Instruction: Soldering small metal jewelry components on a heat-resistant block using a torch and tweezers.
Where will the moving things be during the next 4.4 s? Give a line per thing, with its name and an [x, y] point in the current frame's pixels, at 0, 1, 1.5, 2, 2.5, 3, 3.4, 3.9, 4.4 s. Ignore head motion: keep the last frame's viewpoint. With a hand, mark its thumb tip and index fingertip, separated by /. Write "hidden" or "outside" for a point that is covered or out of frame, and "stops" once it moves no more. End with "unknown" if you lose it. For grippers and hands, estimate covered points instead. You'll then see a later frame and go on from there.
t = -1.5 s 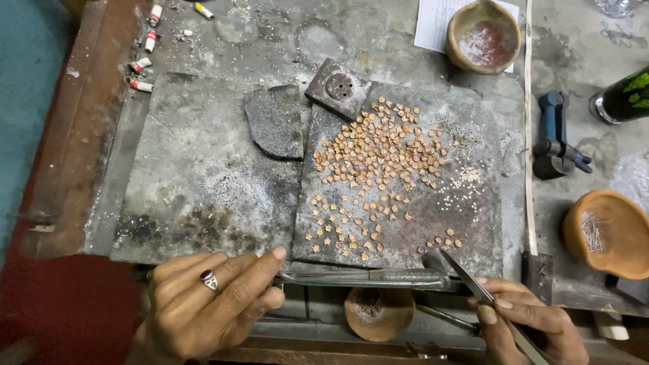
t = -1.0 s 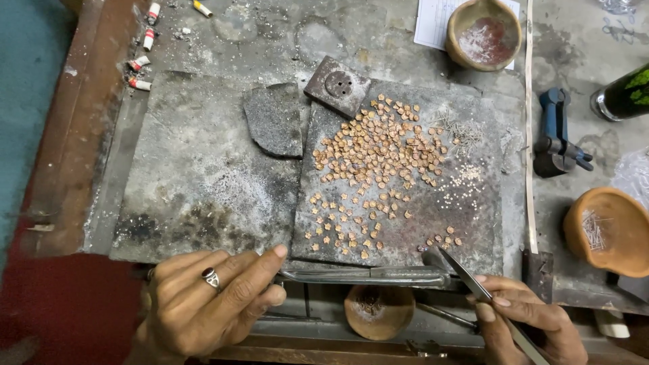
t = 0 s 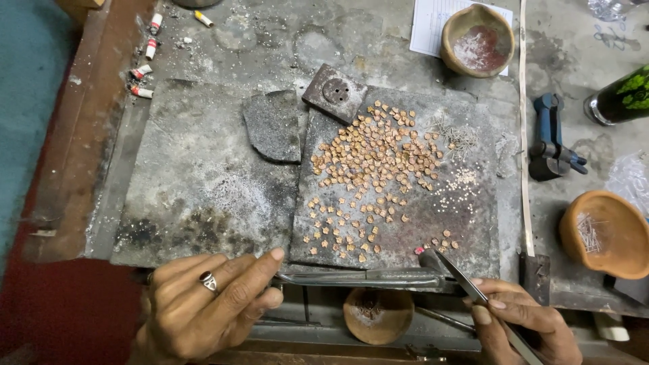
metal soldering torch: [357, 278] [318, 240] [314, 238] [323, 243] [326, 245] [324, 250] [343, 261] [367, 242] [385, 230]
long steel tweezers: [489, 307] [505, 307] [478, 341] [583, 126] [596, 98] [577, 34] [585, 289] [555, 293] [545, 287]
left hand: [275, 298]/[279, 255] [236, 277]/[225, 239] [230, 280]/[220, 241] [236, 285]/[231, 241] [238, 283]/[235, 240] [247, 288]/[241, 241] [263, 291]/[256, 246] [297, 272]/[290, 233] [320, 259]/[312, 225]
right hand: [478, 309]/[492, 310] [486, 297]/[499, 299] outside/[486, 342] [519, 128]/[525, 117] [508, 106]/[513, 110] [504, 81]/[509, 86] [544, 263]/[560, 262] [517, 259]/[528, 262] [506, 250]/[517, 258]

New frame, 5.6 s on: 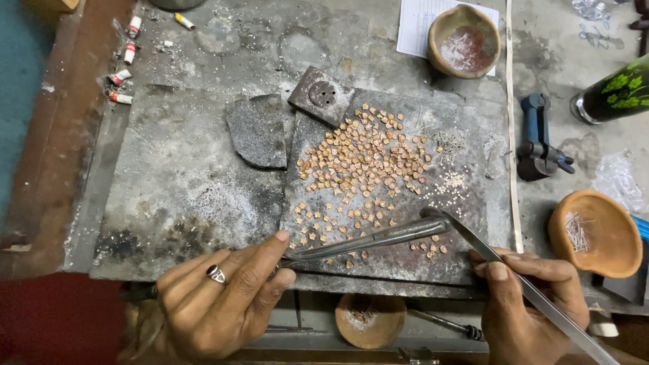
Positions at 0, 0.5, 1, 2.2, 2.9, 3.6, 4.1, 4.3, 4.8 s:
metal soldering torch: [363, 243] [347, 277] [352, 278] [353, 273] [354, 272] [317, 252] [291, 240] [296, 243] [299, 253]
long steel tweezers: [529, 290] [521, 311] [521, 308] [514, 305] [512, 304] [522, 308] [524, 326] [525, 323] [499, 324]
left hand: [289, 273]/[283, 235] [265, 298]/[265, 256] [272, 302]/[273, 260] [279, 295]/[277, 255] [277, 294]/[277, 255] [235, 288]/[226, 247] [206, 287]/[194, 242] [211, 286]/[199, 243] [211, 293]/[203, 247]
right hand: [499, 263]/[508, 267] [503, 297]/[512, 299] [495, 289]/[506, 294] [495, 288]/[504, 296] [492, 288]/[502, 294] [498, 289]/[509, 295] [507, 330]/[520, 316] [498, 318]/[513, 307] [471, 316]/[482, 310]

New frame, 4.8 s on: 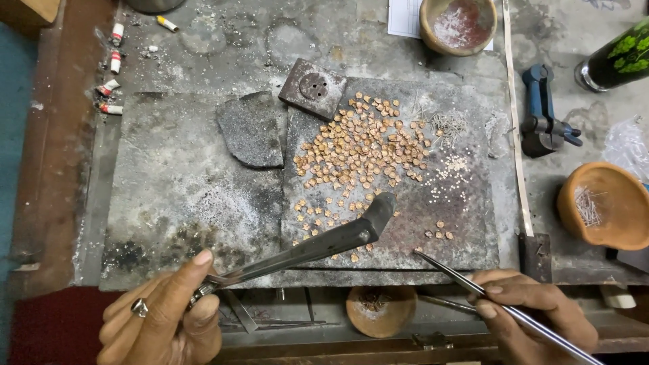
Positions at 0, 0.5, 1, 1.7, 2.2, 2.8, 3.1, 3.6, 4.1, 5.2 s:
metal soldering torch: [299, 254] [302, 253] [300, 257] [300, 254] [299, 254] [298, 254] [294, 255] [292, 258] [295, 255] [289, 240]
long steel tweezers: [509, 309] [525, 296] [496, 299] [533, 297] [527, 287] [502, 280] [469, 292] [450, 292] [456, 290] [539, 283]
right hand: [480, 303]/[491, 296] [496, 284]/[511, 281] [465, 292]/[475, 283] [509, 289]/[522, 283] [505, 281]/[522, 275] [479, 276]/[493, 266] [468, 306]/[481, 294] [452, 302]/[463, 298] [458, 307]/[475, 296] [512, 271]/[529, 265]

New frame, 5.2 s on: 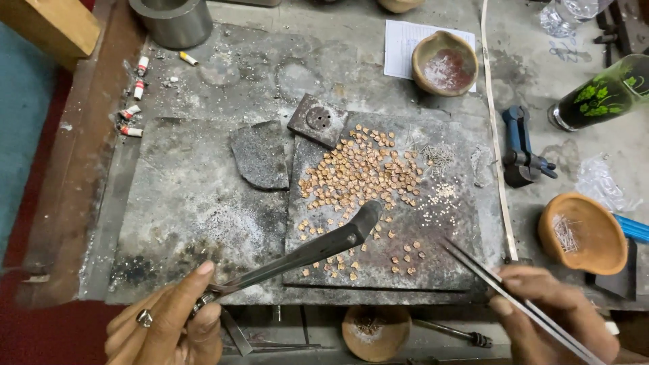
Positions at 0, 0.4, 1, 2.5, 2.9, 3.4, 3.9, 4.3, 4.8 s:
metal soldering torch: [294, 259] [293, 265] [303, 261] [322, 268] [339, 264] [343, 269] [346, 268] [353, 263] [359, 260]
long steel tweezers: [522, 304] [533, 139] [557, 208] [527, 300] [522, 306] [530, 296] [530, 296] [518, 294] [515, 294]
thin metal pin: hidden hidden hidden hidden [432, 241] [431, 228] [430, 227] [425, 224] [421, 225]
left hand: [215, 313]/[204, 266] [216, 314]/[205, 271] [222, 300]/[217, 263] [249, 308]/[240, 267] [266, 298]/[260, 263] [269, 302]/[264, 269] [270, 302]/[265, 268] [282, 297]/[276, 263] [293, 292]/[286, 259]
right hand: [497, 292]/[512, 287] [483, 136]/[488, 139] [527, 211]/[534, 205] [474, 275]/[482, 267] [495, 292]/[502, 297] [492, 269]/[505, 269] [490, 267]/[502, 269] [482, 267]/[495, 270] [477, 266]/[490, 268]

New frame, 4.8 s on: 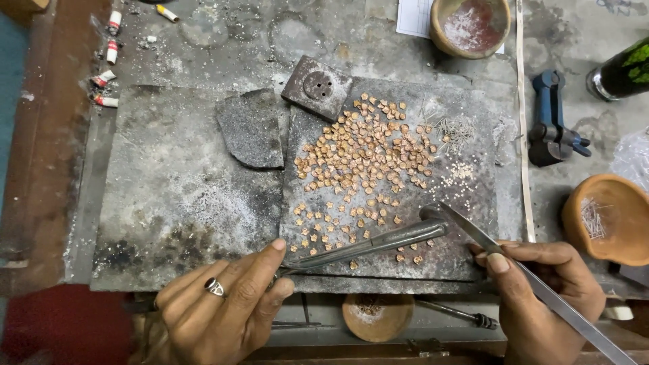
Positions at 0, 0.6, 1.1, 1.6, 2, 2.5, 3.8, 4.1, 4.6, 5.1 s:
metal soldering torch: [362, 248] [361, 247] [342, 254] [360, 277] [363, 276] [365, 276] [369, 274] [346, 275] [303, 265] [307, 259]
long steel tweezers: [535, 284] [536, 284] [535, 292] [512, 299] [508, 299] [505, 301] [498, 301] [499, 302] [491, 338] [548, 146]
left hand: [286, 284]/[279, 246] [286, 285]/[277, 243] [257, 292]/[250, 255] [281, 309]/[274, 264] [286, 305]/[280, 261] [287, 306]/[283, 261] [288, 303]/[284, 260] [250, 310]/[248, 263] [204, 309]/[193, 260] [218, 310]/[207, 258]
right hand: [494, 252]/[509, 254] [494, 251]/[507, 251] [514, 273]/[528, 279] [505, 296]/[518, 297] [497, 295]/[512, 298] [496, 301]/[513, 303] [487, 300]/[508, 305] [488, 299]/[509, 306] outside/[517, 345] [503, 143]/[515, 122]

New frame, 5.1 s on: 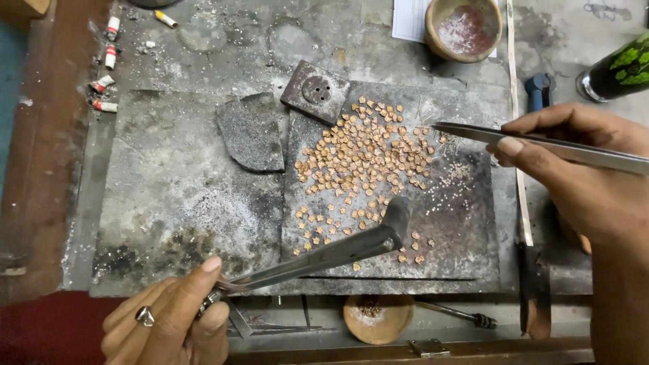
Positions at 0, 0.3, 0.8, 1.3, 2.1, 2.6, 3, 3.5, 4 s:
metal soldering torch: [309, 261] [312, 265] [353, 261] [368, 259] [371, 256] [371, 257] [361, 259] [344, 285] [348, 286]
long steel tweezers: [542, 146] [527, 136] [547, 280] [539, 277] [537, 278] [538, 277] [538, 279] [507, 300] [512, 296]
left hand: [221, 313]/[209, 261] [221, 311]/[210, 263] [267, 301]/[266, 257] [286, 293]/[282, 255] [293, 294]/[288, 252] [291, 298]/[289, 254] [275, 299]/[271, 258] [255, 319]/[254, 270] [265, 318]/[262, 268]
right hand: [499, 143]/[509, 123] [483, 129]/[494, 122] [522, 271]/[526, 277] [505, 254]/[517, 254] [501, 254]/[515, 252] [499, 253]/[514, 252] [503, 263]/[518, 261] [495, 298]/[509, 294] [492, 287]/[507, 284]

